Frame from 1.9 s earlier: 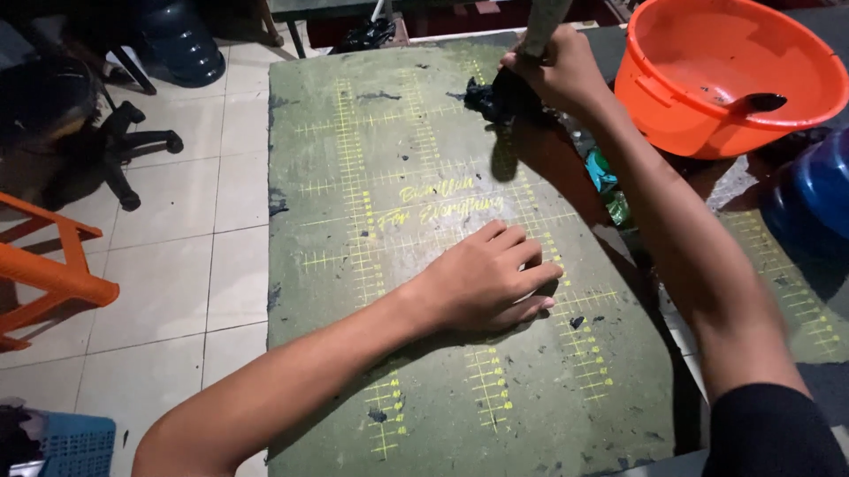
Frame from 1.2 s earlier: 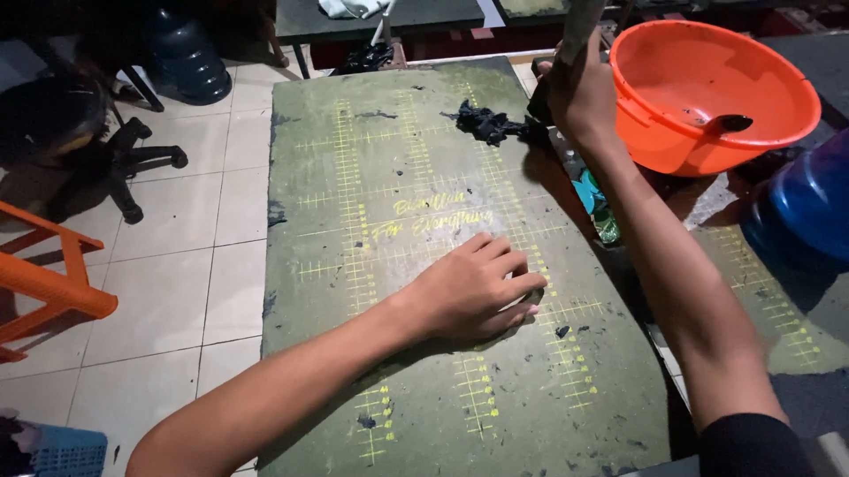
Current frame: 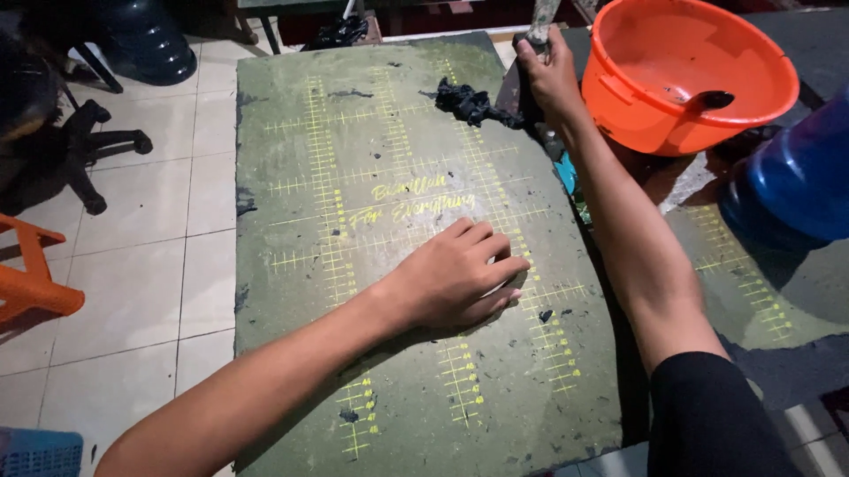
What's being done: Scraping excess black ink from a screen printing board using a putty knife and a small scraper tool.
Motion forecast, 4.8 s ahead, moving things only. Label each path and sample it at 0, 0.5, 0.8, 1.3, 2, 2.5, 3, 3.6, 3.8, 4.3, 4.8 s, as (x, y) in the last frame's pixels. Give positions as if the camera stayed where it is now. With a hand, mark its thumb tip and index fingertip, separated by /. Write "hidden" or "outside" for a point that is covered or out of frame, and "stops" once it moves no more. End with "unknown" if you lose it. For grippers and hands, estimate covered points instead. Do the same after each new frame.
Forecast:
putty knife with white handle: (533, 48) (558, 40) (531, 41) (512, 55) (513, 45) (535, 34) (524, 45) (441, 5) (415, 18) (416, 36) (410, 21)
left hand: (516, 295)/(517, 272) (520, 293)/(521, 271) (521, 295)/(517, 271) (520, 292)/(516, 266) (519, 292)/(519, 268) (519, 292)/(520, 266) (517, 290)/(516, 265) (523, 293)/(514, 267) (523, 294)/(473, 296) (521, 296)/(460, 299) (521, 301)/(462, 301)
right hand: (520, 40)/(524, 42) (549, 18)/(580, 3) (528, 21)/outside (506, 33)/(506, 32) (501, 33)/(504, 19) (527, 21)/(528, 14) (515, 33)/(516, 26) outside (404, 7)/outside (403, 29)/outside (400, 12)/(397, 2)

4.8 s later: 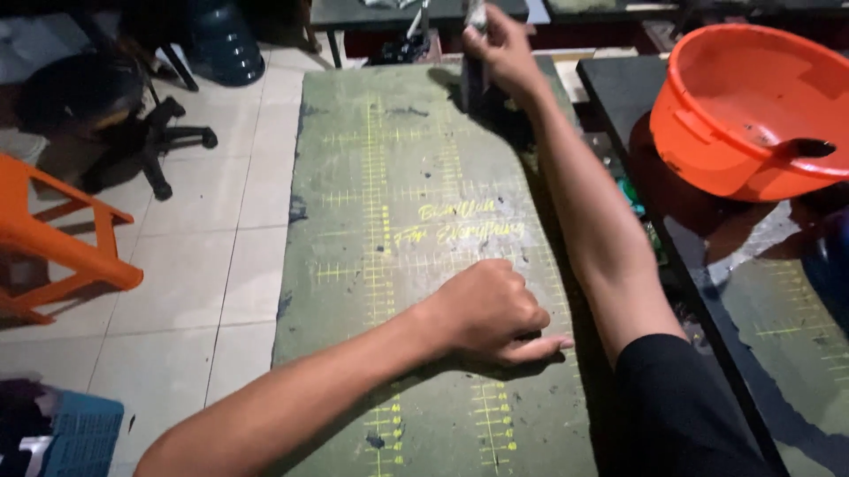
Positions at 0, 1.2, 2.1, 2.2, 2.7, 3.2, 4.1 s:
putty knife with white handle: (474, 40) (481, 38) (481, 41) (483, 39) (483, 38) (496, 38) (500, 25)
right hand: (464, 30)/(463, 20) (472, 34)/(462, 18) (473, 40)/(466, 37) (474, 41)/(466, 33) (473, 37)/(467, 26) (487, 36)/(482, 18) (490, 14)/(491, 4)

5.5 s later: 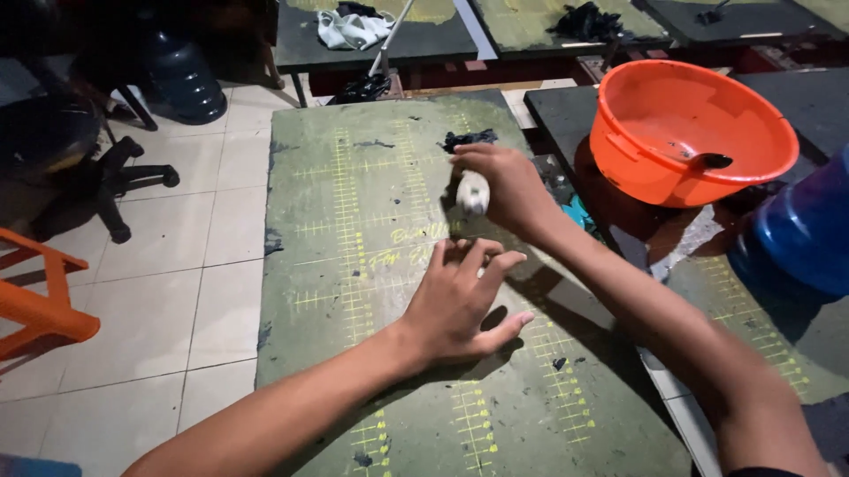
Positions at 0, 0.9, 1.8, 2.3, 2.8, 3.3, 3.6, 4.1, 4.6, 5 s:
putty knife with white handle: (470, 188) (390, 148) (360, 155) (382, 120) (428, 81) (474, 73) (483, 91) (491, 83) (496, 79) (438, 134)
left hand: (524, 315)/(523, 256) (525, 309)/(516, 257) (505, 328)/(513, 279) (504, 317)/(514, 278) (511, 314)/(516, 274) (515, 311)/(521, 276) (515, 312)/(520, 276) (514, 317)/(519, 281) (519, 311)/(523, 275) (475, 214)/(424, 182)
right hand: (476, 185)/(450, 165) (410, 156)/(404, 146) (373, 142)/(384, 146) (409, 126)/(405, 122) (450, 108)/(445, 95) (469, 71)/(471, 61) (473, 88)/(487, 60) (492, 92)/(508, 50) (500, 57)/(507, 80) (441, 164)/(457, 141)

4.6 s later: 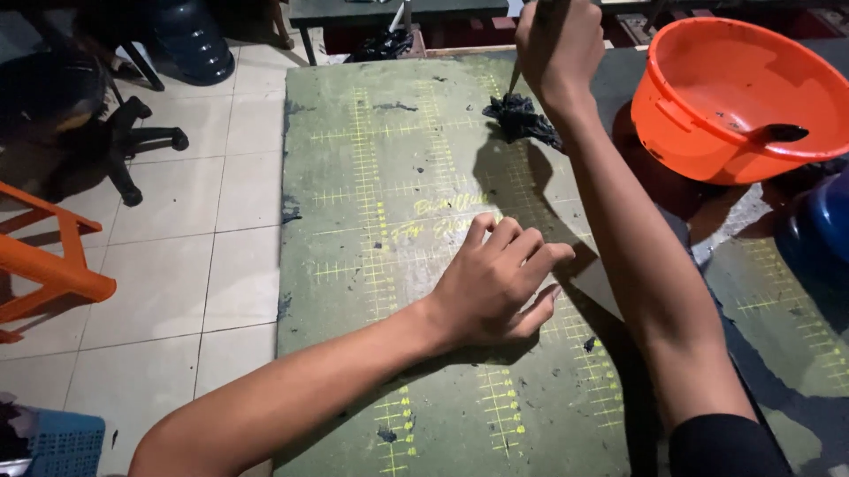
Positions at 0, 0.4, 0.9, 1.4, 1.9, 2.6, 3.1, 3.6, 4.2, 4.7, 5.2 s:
putty knife with white handle: (533, 33) (468, 95) (472, 148) (415, 73) (431, 72) (416, 65) (456, 69) (425, 51) (453, 72) (469, 63) (469, 61)
clump of black ink scrapings: (520, 121) (520, 121) (520, 121) (520, 121) (520, 121) (520, 121) (520, 121) (520, 121) (520, 121) (520, 121) (549, 125)
left hand: (553, 290)/(561, 252) (517, 183)/(457, 147) (493, 104)/(462, 137) (442, 75)/(403, 66) (449, 76)/(417, 62) (433, 67)/(404, 54) (471, 73)/(447, 61) (442, 55)/(413, 44) (472, 81)/(445, 66) (490, 68)/(467, 56) (488, 61)/(463, 50)
right hand: (539, 8)/(546, 34) (470, 129)/(490, 104) (487, 212)/(523, 131) (494, 217)/(524, 166) (489, 216)/(518, 169) (500, 211)/(525, 172) (497, 212)/(519, 172) stops

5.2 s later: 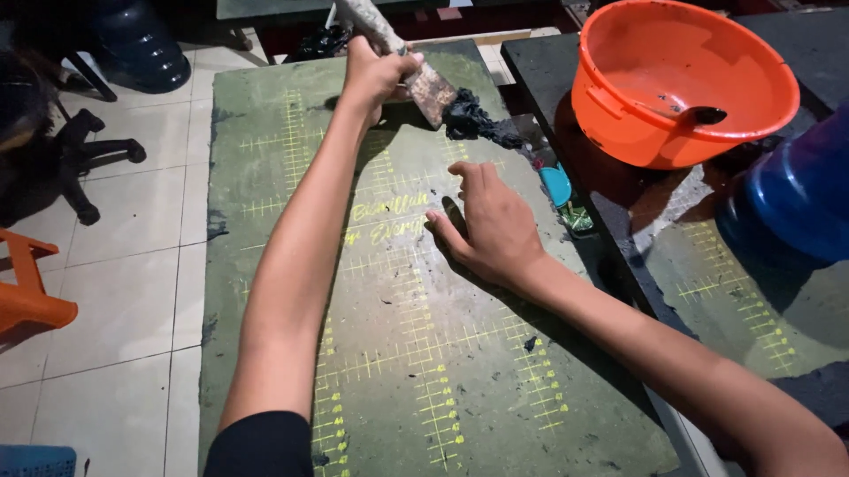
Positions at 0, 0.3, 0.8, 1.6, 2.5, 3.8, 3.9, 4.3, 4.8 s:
putty knife with white handle: (401, 56) (425, 58) (437, 62) (431, 54) (457, 60) (513, 79) (512, 80) (515, 84) (428, 112)
clump of black ink scrapings: (475, 119) (478, 123) (483, 130) (485, 128) (492, 136) (517, 142) (518, 143) (518, 151) (510, 149)
left hand: (419, 55)/(395, 44) (441, 61)/(427, 51) (457, 74)/(447, 61) (446, 60)/(428, 62) (475, 68)/(454, 51) (504, 96)/(528, 92) (502, 99)/(524, 95) (517, 106)/(531, 95) (439, 126)/(443, 123)
right hand: (429, 213)/(452, 173) (427, 214)/(452, 174) (427, 215)/(451, 201) (427, 218)/(454, 224) (423, 218)/(452, 219) (433, 219)/(455, 222) (434, 218)/(456, 222) (463, 198)/(478, 195) (488, 169)/(519, 114)

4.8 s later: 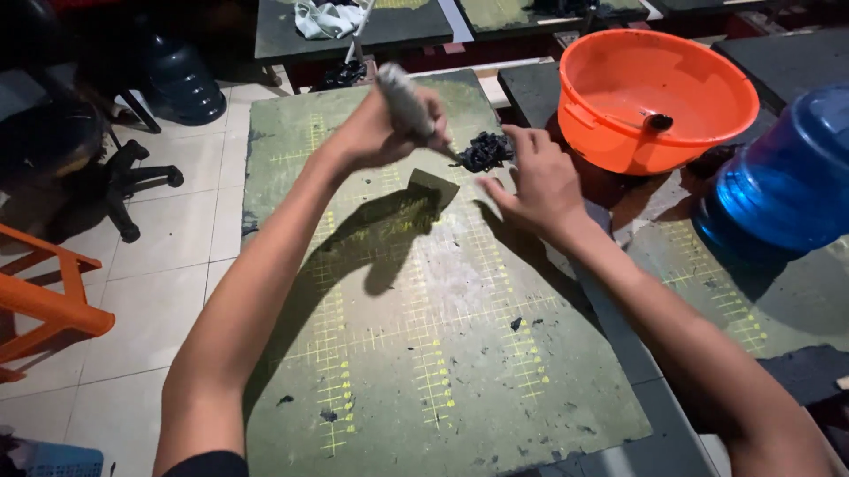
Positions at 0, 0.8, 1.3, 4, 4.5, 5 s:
putty knife with white handle: (424, 127) (390, 184) (385, 185) (408, 222) (421, 257) (425, 252)
clump of black ink scrapings: (486, 151) (481, 145) (500, 127) hidden hidden hidden
left hand: (434, 139)/(436, 136) (388, 190)/(406, 184) (382, 189)/(400, 186) (418, 239)/(424, 220) (398, 249)/(434, 251) (415, 245)/(436, 252)
right hand: (479, 176)/(505, 129) (489, 150)/(485, 144) (501, 125)/(502, 119) unknown

